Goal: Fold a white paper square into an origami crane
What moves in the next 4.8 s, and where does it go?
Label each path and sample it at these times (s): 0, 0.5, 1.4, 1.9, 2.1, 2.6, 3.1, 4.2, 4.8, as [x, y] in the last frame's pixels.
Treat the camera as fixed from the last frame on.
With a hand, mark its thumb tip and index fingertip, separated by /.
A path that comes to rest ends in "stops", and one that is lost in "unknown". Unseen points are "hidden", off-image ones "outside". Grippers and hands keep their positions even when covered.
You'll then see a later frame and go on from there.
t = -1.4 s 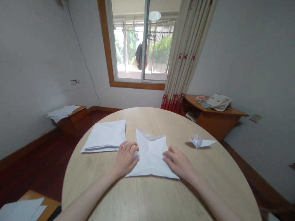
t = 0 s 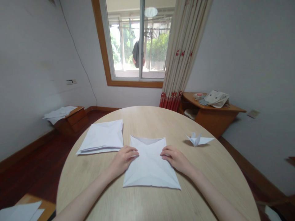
creased white square paper sheet: [150, 162] [150, 162] [152, 163] [151, 162] [151, 163] [152, 167] [152, 172] [150, 172] [147, 166]
left hand: [135, 156]/[139, 156] [131, 156]/[135, 144] [133, 158]/[135, 147] [132, 156]/[125, 137] [132, 156]/[127, 138] [127, 158]/[134, 146] [120, 153]/[138, 156] [143, 172]/[148, 162] [141, 168]/[146, 157]
right hand: [164, 156]/[161, 157] [164, 156]/[167, 149] [165, 155]/[165, 153] [165, 155]/[163, 144] [166, 153]/[165, 140] [171, 158]/[166, 154] [174, 154]/[161, 157] [156, 175]/[149, 160] [153, 174]/[148, 158]

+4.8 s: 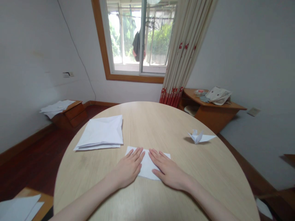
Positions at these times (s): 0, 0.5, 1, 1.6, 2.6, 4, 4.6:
left hand: [141, 164]/[146, 153] [144, 165]/[148, 153] [144, 162]/[146, 150] [143, 163]/[147, 151] [144, 166]/[141, 147] [136, 172]/[140, 147] [132, 168]/[141, 148]
right hand: [153, 170]/[148, 154] [149, 165]/[150, 151] [148, 161]/[147, 148] [149, 162]/[148, 147] [155, 163]/[155, 146] [158, 171]/[155, 150] [161, 161]/[157, 146]

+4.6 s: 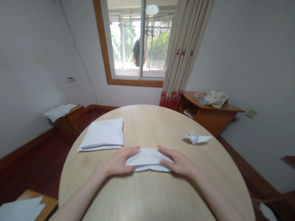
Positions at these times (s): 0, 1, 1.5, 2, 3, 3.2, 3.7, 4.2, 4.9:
creased white square paper sheet: [148, 160] [151, 168] [148, 168] [149, 169] [157, 162] [156, 162] [153, 166] [155, 172] [154, 168]
left hand: [132, 168]/[141, 149] [131, 146]/[129, 133] [133, 151]/[138, 140] [136, 157]/[142, 153] [139, 165]/[145, 161] [140, 165]/[146, 162] [138, 157]/[142, 156] [138, 169]/[139, 144] [136, 163]/[140, 142]
right hand: [160, 161]/[156, 147] [171, 148]/[168, 135] [155, 164]/[149, 158] [155, 167]/[149, 158] [164, 153]/[158, 149] [163, 153]/[160, 148] [160, 158]/[156, 149] [166, 165]/[165, 140] [166, 160]/[167, 133]

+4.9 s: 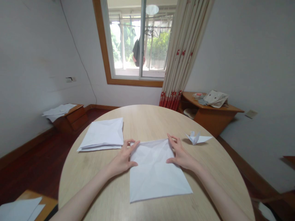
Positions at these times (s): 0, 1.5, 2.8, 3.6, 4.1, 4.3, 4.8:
creased white square paper sheet: [154, 168] [151, 163] [148, 171] [148, 162] stops
left hand: [136, 163]/[140, 142] [125, 146]/[128, 133] [142, 170]/[147, 160] [146, 167]/[146, 153] [146, 168]/[145, 153] [147, 168]/[145, 153] [144, 178]/[146, 152]
right hand: [166, 160]/[167, 133] [171, 148]/[165, 147] [155, 170]/[148, 158] [151, 165]/[147, 152] [150, 167]/[148, 151] [150, 166]/[148, 151] [151, 168]/[149, 151]

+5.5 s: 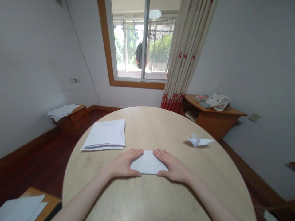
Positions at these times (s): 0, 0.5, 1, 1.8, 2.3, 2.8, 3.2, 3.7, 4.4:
creased white square paper sheet: [148, 162] [148, 161] [149, 160] [148, 162] [150, 165] [153, 165] [153, 167] [151, 164] [152, 164]
left hand: [140, 176]/[145, 152] [139, 167]/[142, 154] [138, 161]/[140, 153] [136, 152]/[138, 152] [136, 151]/[138, 148] [136, 155]/[141, 145] [139, 158]/[141, 149] [136, 156]/[138, 143] [136, 158]/[139, 141]
right hand: [155, 175]/[153, 152] [156, 177]/[153, 152] [157, 169]/[153, 152] [164, 151]/[168, 134] [161, 156]/[166, 139] [163, 158]/[164, 145] [161, 157]/[162, 145] [162, 156]/[162, 144] [164, 156]/[163, 142]

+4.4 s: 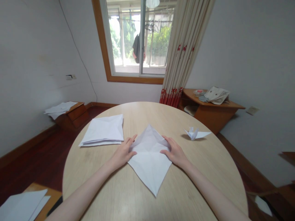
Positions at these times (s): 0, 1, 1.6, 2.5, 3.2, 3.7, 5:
creased white square paper sheet: [150, 158] [150, 164] [149, 170] [149, 171] [148, 163] stops
left hand: [134, 152]/[137, 136] [134, 148]/[139, 137] [134, 148]/[142, 146] [143, 164]/[146, 158] [145, 162]/[148, 152] [147, 165]/[147, 148] [145, 169]/[146, 149]
right hand: [162, 149]/[161, 137] [170, 150]/[157, 146] [167, 151]/[156, 152] [156, 162]/[150, 158] [153, 161]/[148, 151] [153, 161]/[149, 149] [155, 160]/[154, 146]

